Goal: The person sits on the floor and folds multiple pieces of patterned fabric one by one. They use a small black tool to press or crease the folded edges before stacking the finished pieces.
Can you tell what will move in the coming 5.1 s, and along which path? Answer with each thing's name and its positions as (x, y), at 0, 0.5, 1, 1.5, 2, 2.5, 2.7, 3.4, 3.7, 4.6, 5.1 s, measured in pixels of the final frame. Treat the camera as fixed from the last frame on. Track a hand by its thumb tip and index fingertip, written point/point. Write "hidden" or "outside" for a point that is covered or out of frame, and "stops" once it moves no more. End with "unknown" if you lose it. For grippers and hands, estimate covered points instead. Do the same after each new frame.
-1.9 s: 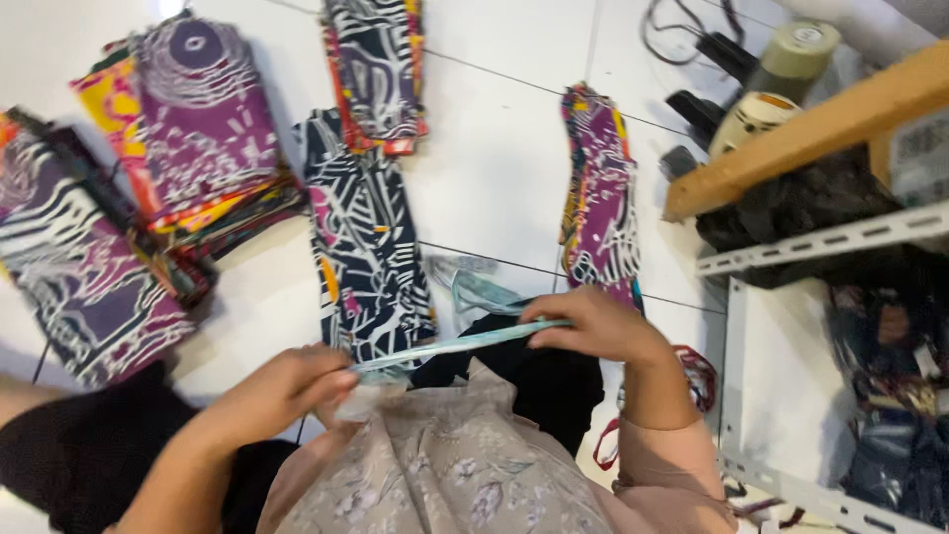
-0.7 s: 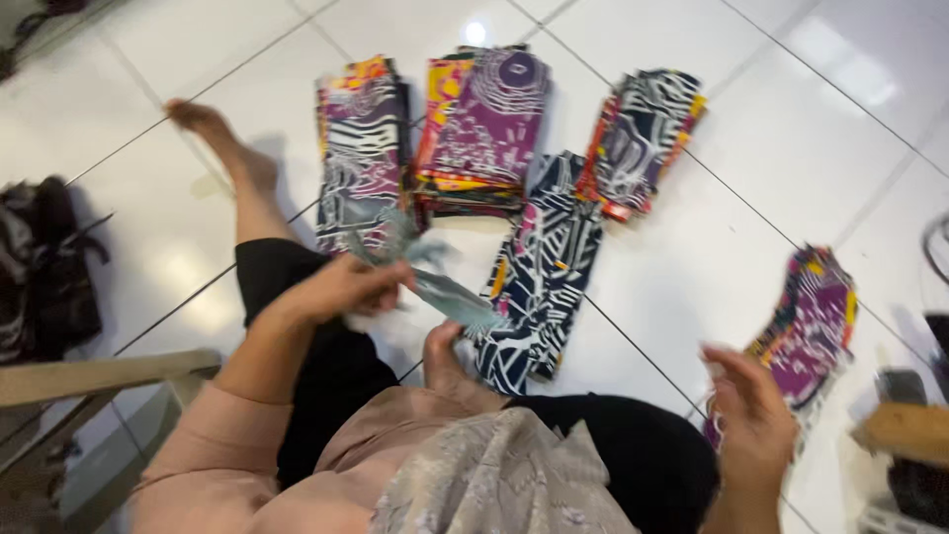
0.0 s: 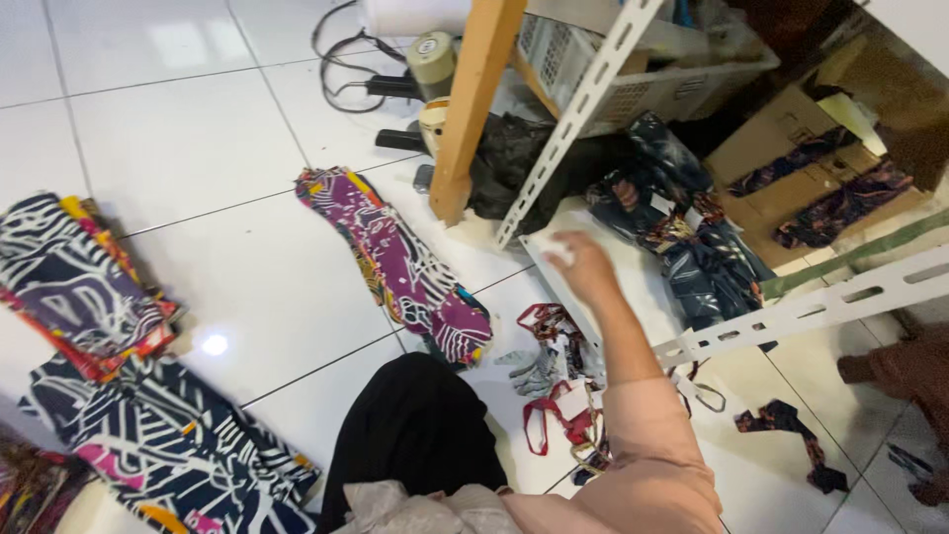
bunch of dark floral fabric strips: (842, 205) (842, 205) (842, 205) (904, 224) (880, 221) (859, 147) (806, 107) (361, 429) (380, 440) (332, 427) (332, 427)
navy and white long fabric bundle: (178, 452) (178, 452) (178, 452) (178, 452) (178, 452) (178, 452) (178, 452) (178, 452) (178, 452) (190, 417) (166, 434)
left hand: (230, 458)/(180, 453) (486, 392)/(490, 341) (481, 353)/(477, 335) (470, 354)/(460, 348) (465, 359)/(452, 352) (485, 358)/(472, 350) (499, 354)/(484, 344) (293, 449)/(313, 391) (308, 458)/(318, 444) (213, 442)/(193, 445) (197, 451)/(146, 463)
right hand: (547, 256)/(553, 237) (736, 167)/(755, 164) (855, 159)/(861, 160) (938, 175)/(939, 188) (947, 209)/(936, 211) (926, 142)/(927, 143) (873, 97)/(876, 86) (451, 424)/(432, 415) (476, 414)/(486, 400) (240, 420)/(248, 393) (342, 285)/(337, 270)

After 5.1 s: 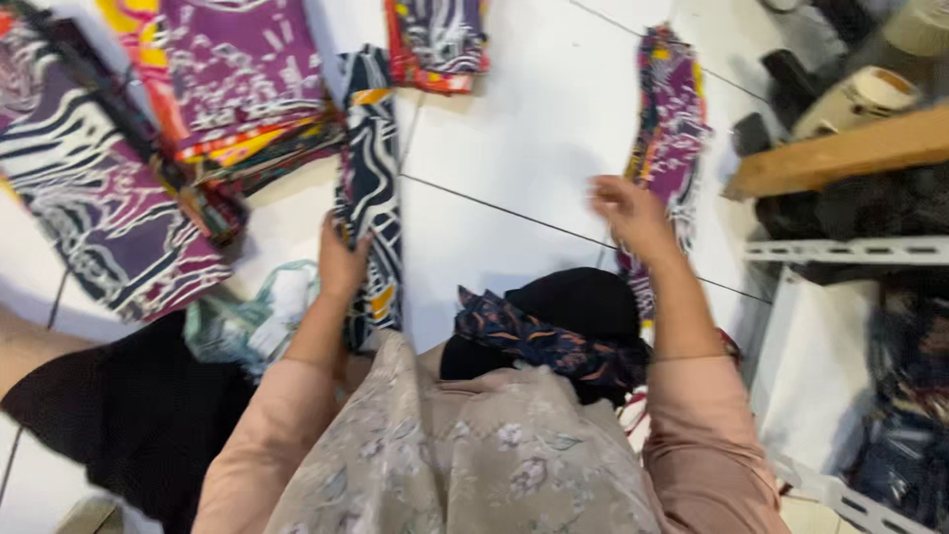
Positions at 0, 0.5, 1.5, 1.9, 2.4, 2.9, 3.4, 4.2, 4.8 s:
bunch of dark floral fabric strips: (549, 341) (549, 341) (547, 357) (557, 356) (559, 358) (482, 331) stops
dark floral tie strip: hidden hidden hidden hidden hidden (564, 284) (441, 201) (340, 254) (391, 229)
navy and white long fabric bundle: (371, 208) (362, 215) (374, 222) (374, 222) (374, 222) (374, 222) (358, 225) (374, 216) (377, 225)
stack of curved patterned fabric pieces: (664, 163) (641, 180) (542, 133) stops
left hand: (371, 236)/(331, 212) (358, 268)/(333, 233) (522, 342)/(522, 322) (523, 323)/(515, 314) (532, 362)/(534, 353) (412, 281)/(416, 280) (378, 254)/(354, 241) (391, 252)/(370, 216) (321, 239)/(320, 228)
right hand: (595, 206)/(597, 187) (632, 196)/(672, 189) (550, 350)/(561, 335) (543, 380)/(561, 350) (583, 378)/(585, 370) (694, 300)/(693, 313) (466, 189)/(471, 187) (428, 221)/(429, 224) (461, 222)/(430, 207)

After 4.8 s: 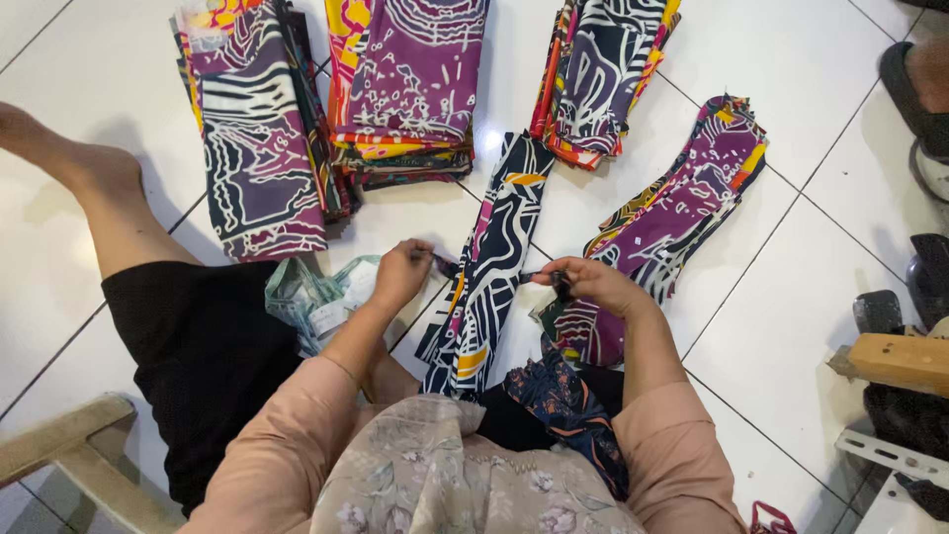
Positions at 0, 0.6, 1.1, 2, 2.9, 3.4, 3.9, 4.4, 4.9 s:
bunch of dark floral fabric strips: (566, 408) (566, 408) (566, 408) (566, 408) (566, 408) (566, 408) (566, 408) (566, 408) (615, 446)
dark floral tie strip: (497, 274) (502, 277) (504, 283) (516, 287) (492, 287) (489, 278) (489, 281) (498, 275) (900, 326)
navy and white long fabric bundle: (489, 267) (491, 276) (494, 278) (500, 278) (490, 277) (491, 274) (493, 274) (506, 262) (888, 336)
left hand: (429, 258)/(432, 248) (506, 280)/(507, 284) (492, 292)/(503, 267) (503, 286)/(513, 280) (485, 295)/(492, 290) (480, 293)/(487, 262) (485, 294)/(478, 288) (489, 299)/(479, 254) (562, 394)/(584, 361)
right hand: (567, 295)/(543, 270) (524, 288)/(514, 255) (510, 290)/(507, 284) (524, 300)/(526, 297) (501, 292)/(496, 265) (496, 296)/(496, 288) (500, 291)/(498, 288) (480, 285)/(501, 251) (856, 332)/(947, 286)

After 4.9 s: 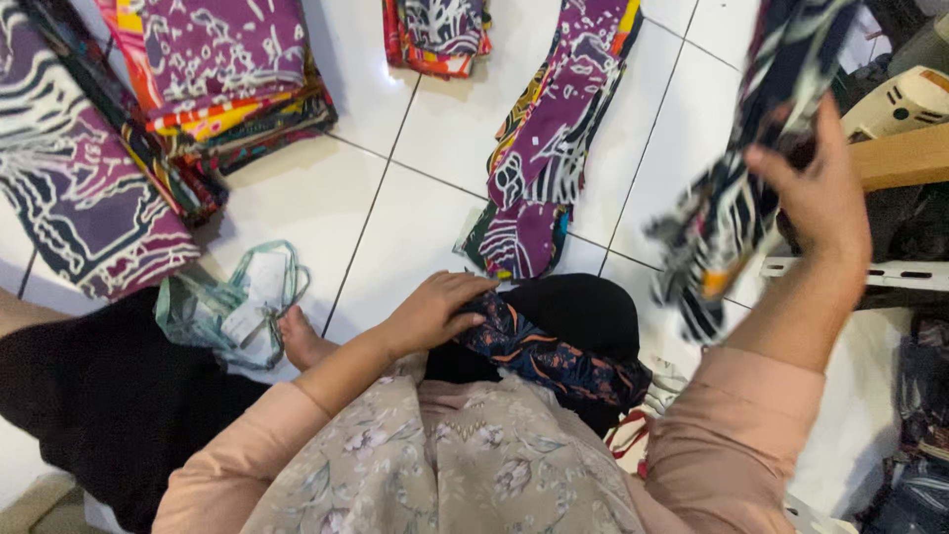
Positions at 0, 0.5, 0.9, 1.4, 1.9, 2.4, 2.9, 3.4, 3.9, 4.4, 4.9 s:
bunch of dark floral fabric strips: (549, 353) (475, 321) stops
dark floral tie strip: (786, 141) (708, 229) stops
navy and white long fabric bundle: (764, 156) (571, 143) stops
purple folded fabric with white stripes: (74, 171) (74, 171) (7, 135) outside outside outside outside (244, 157) (356, 240) (331, 233) (331, 233)
purple folded fabric with circle motif: (222, 47) (222, 47) (222, 47) (222, 47) (222, 47) (219, 38) (215, 27) (211, 15) hidden hidden hidden
small navy and mauve folded fabric: (440, 27) (440, 27) (440, 27) (440, 27) (440, 27) (440, 27) (440, 27) (440, 27) outside (376, 23) (363, 235)
left hand: (482, 321)/(495, 282) (241, 199)/(195, 176) (83, 251)/(0, 249) (25, 229)/(15, 189) outside (165, 59)/(103, 22) (243, 190)/(242, 175) (169, 181)/(234, 159) (332, 253)/(322, 239) (315, 227)/(315, 203) (550, 305)/(597, 339)
right hand: (742, 162)/(817, 83) (415, 309)/(403, 280) (163, 209)/(177, 202) (101, 213)/(78, 204) outside (266, 37)/(292, 38) (263, 40)/(288, 33) (343, 216)/(339, 169) (397, 33)/(415, 27) (396, 120)/(379, 84) outside

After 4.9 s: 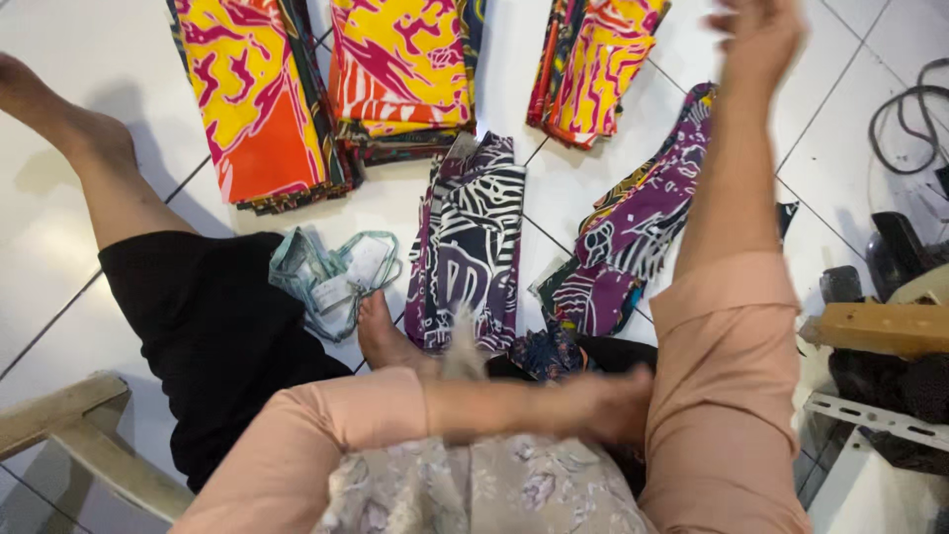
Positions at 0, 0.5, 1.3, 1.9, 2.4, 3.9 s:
short purple and striped fabric piece: hidden hidden (663, 226) (694, 175) (515, 284) (555, 292)
left hand: (648, 369)/(683, 415) (673, 456)/(706, 465) (649, 389)/(671, 390) (653, 342)/(649, 272) (494, 288)/(493, 270) (584, 255)/(585, 239)
right hand: (743, 5)/(737, 7) outside (703, 191)/(721, 183) (734, 170)/(728, 139) (548, 200)/(538, 168) (614, 271)/(604, 237)

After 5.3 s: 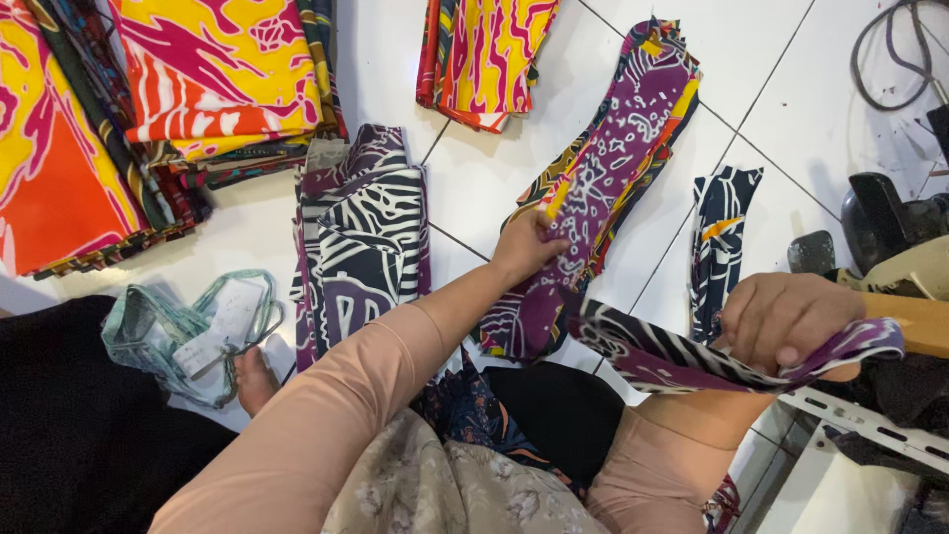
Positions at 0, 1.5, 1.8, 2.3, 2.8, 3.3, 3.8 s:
short purple and striped fabric piece: (734, 356) (561, 291) (244, 461) (289, 376) (255, 437) (198, 442) (198, 442)
long purple speckled fabric piece: (593, 193) (630, 171) (437, 208) (351, 253) (358, 255) (359, 247) (349, 255)
yellow and magenta fabric piece: hidden (555, 202) (359, 255) (452, 179) (435, 209) (430, 208) (420, 212)
left hand: (565, 245)/(547, 230) (532, 307)/(535, 281) (387, 352)/(395, 319) (330, 292)/(305, 252) (373, 319)/(364, 294) (369, 287)/(346, 241) (370, 292)/(340, 243)
right hand: (860, 371)/(791, 359) (654, 204)/(681, 135) (487, 180)/(524, 89) (400, 216)/(416, 221) (422, 214)/(428, 182) (436, 224)/(444, 219) (422, 234)/(413, 216)

